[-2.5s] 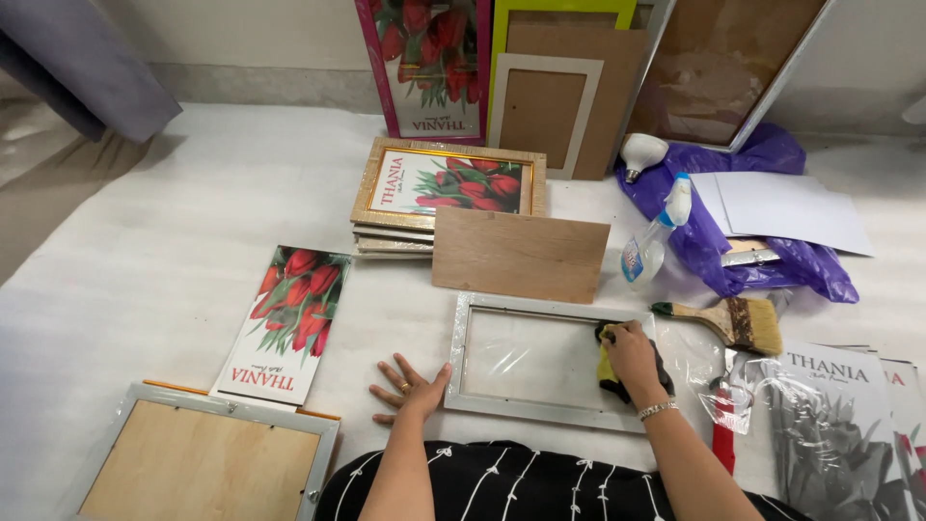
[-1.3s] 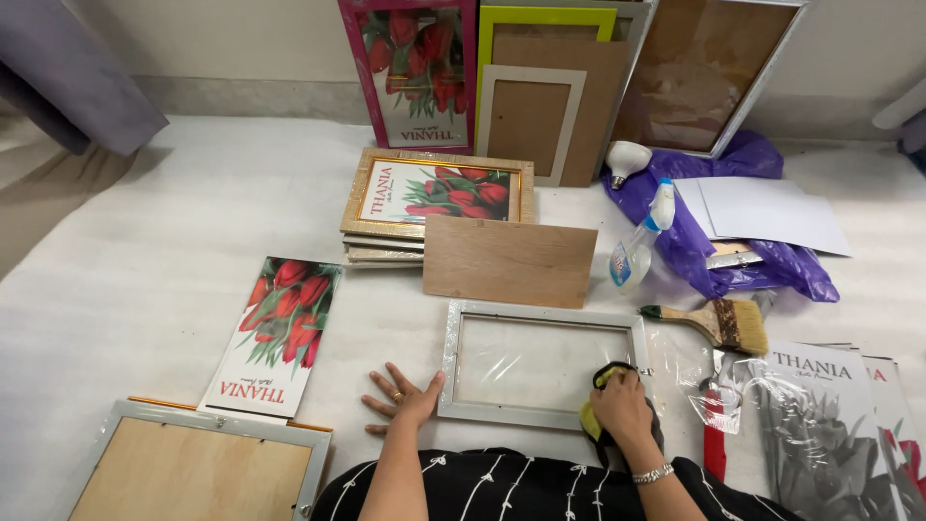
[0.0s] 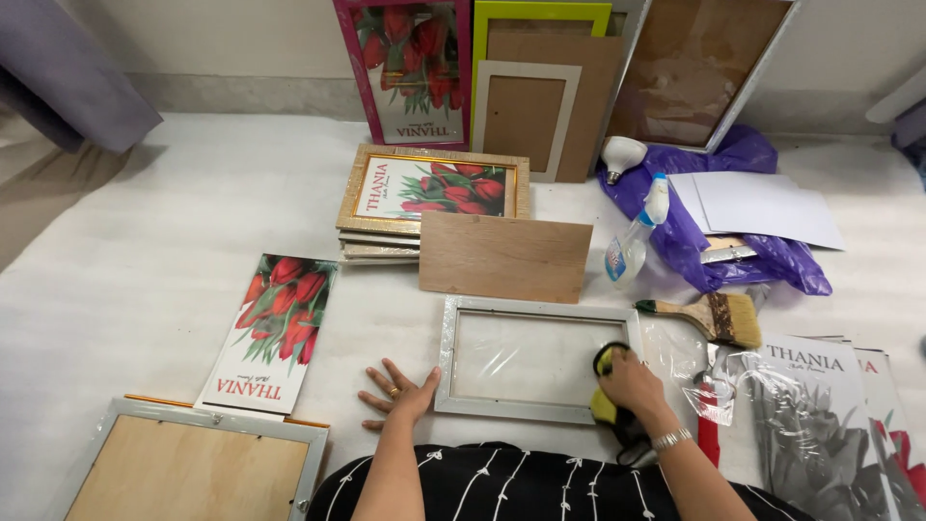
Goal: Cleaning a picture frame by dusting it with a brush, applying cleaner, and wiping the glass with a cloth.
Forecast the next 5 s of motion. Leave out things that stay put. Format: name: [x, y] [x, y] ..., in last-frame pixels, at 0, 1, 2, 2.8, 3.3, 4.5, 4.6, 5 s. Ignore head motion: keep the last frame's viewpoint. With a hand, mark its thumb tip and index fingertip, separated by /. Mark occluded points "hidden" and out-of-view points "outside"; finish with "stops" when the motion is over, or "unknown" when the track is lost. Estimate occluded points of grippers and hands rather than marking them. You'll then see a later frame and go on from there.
dark gray and yellow cloth: [616, 397] [611, 409] [603, 354] [584, 351] [578, 341] [520, 355] [521, 338] [527, 367]
right hand: [608, 379]/[616, 357] [583, 401]/[577, 389] [578, 334]/[579, 318] [542, 347]/[532, 328] [533, 323]/[526, 318] [475, 359]/[464, 342] [480, 334]/[469, 317] [485, 378]/[464, 358]

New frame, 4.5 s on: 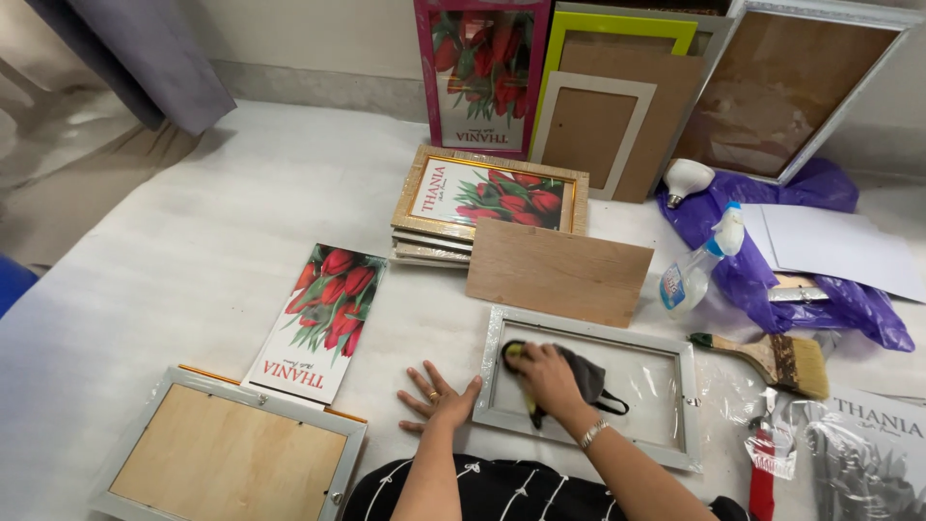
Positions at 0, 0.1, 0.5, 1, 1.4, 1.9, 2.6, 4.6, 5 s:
dark gray and yellow cloth: [564, 376] [567, 359] [571, 390] [561, 356] [557, 389] [562, 378] [567, 357] [681, 448] [625, 397]
left hand: [479, 378]/[425, 365] [478, 378]/[425, 364] [478, 378]/[424, 364] [478, 376]/[424, 364] [478, 376]/[425, 364] [478, 375]/[425, 362] [476, 376]/[423, 363] outside [479, 374]/[475, 360]
right hand: [517, 375]/[508, 356] [524, 349]/[514, 331] [526, 396]/[506, 372] [518, 345]/[508, 324] [515, 411]/[497, 399] [518, 390]/[500, 366] [524, 357]/[508, 337] outside [581, 400]/[579, 368]

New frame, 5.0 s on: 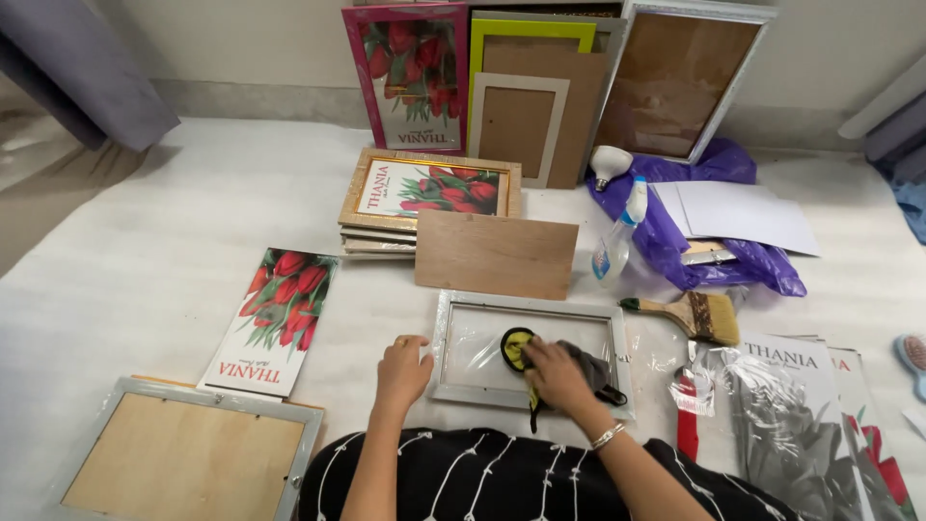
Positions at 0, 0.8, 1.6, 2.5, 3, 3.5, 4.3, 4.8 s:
dark gray and yellow cloth: [564, 365] [576, 375] [595, 359] [612, 356] [616, 364] [620, 397] [609, 376] [620, 420]
left hand: [430, 358]/[426, 346] [437, 347]/[407, 336] stops
right hand: [527, 373]/[524, 344] [548, 388]/[531, 375] [560, 349]/[556, 339] [578, 340]/[582, 328] [593, 338]/[599, 330] [594, 374]/[602, 362] [594, 350]/[608, 332] [613, 406]/[611, 402]

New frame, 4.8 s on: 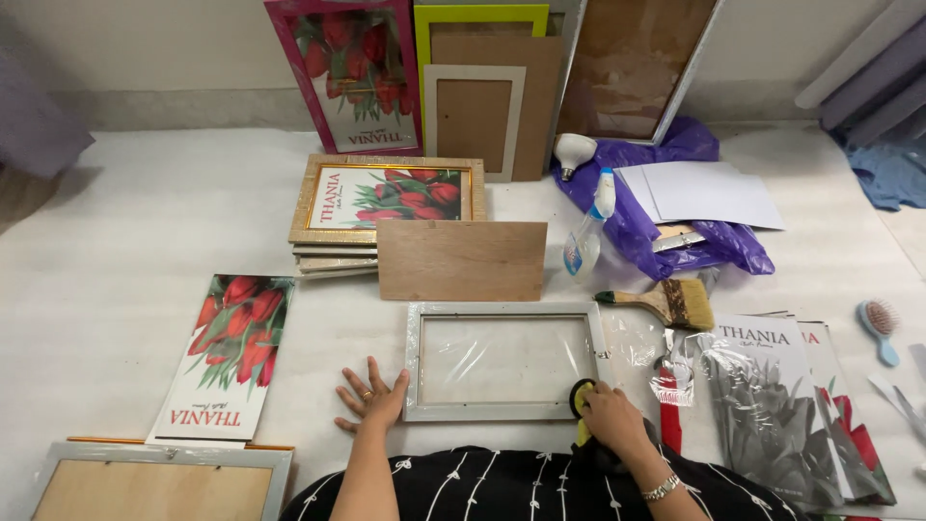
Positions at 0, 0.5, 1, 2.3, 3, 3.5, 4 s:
dark gray and yellow cloth: [596, 423] [583, 351] [583, 360] [537, 344] [499, 341] [484, 344] [485, 380]
right hand: [588, 408]/[586, 402] [562, 327]/[562, 320] [549, 343]/[545, 333] [497, 334]/[493, 313] [459, 338]/[451, 325] [446, 350]/[431, 335] [442, 397]/[427, 375]

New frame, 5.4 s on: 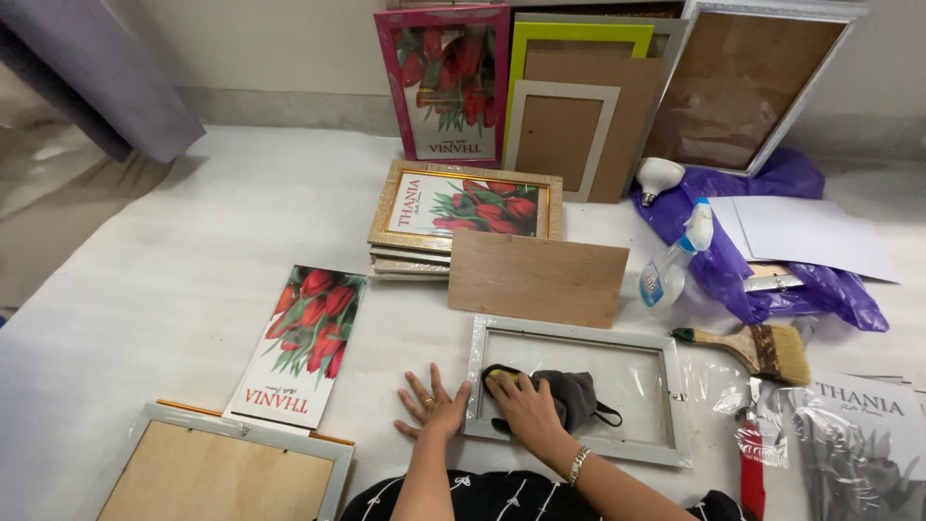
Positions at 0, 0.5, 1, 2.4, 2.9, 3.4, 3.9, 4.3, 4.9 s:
dark gray and yellow cloth: [553, 397] [549, 379] [553, 369] [611, 382] [606, 411] [594, 377] [610, 354] [626, 414] [633, 418]
right hand: [506, 403]/[491, 373] [502, 379]/[491, 353] [508, 364]/[493, 343] [574, 360]/[580, 352] [596, 428]/[571, 394] [576, 389]/[558, 371] [585, 352]/[573, 335] [606, 417]/[589, 400] [619, 429]/[599, 407]

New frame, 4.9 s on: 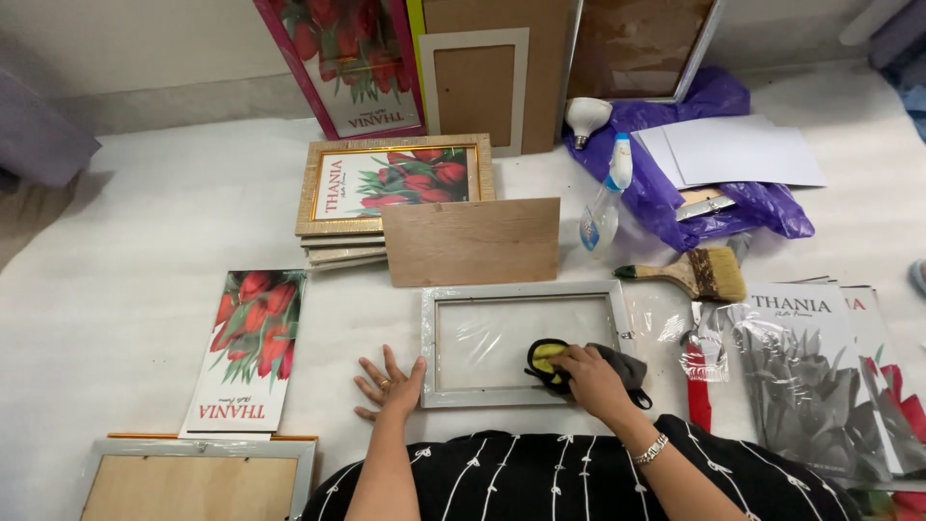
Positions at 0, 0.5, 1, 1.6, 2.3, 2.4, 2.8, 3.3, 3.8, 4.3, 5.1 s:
dark gray and yellow cloth: [587, 369] [575, 343] [587, 321] [596, 329] [595, 336] [595, 333] [599, 362] [613, 376] [602, 337] [621, 393] [604, 390]
right hand: [575, 382]/[555, 365] [559, 347]/[550, 331] [575, 316]/[571, 299] [583, 323]/[588, 305] [582, 323]/[595, 298] [581, 320]/[595, 295] [582, 352]/[602, 322] [600, 378]/[607, 343] [588, 322]/[600, 292] [614, 397]/[614, 376] [588, 371]/[594, 365]

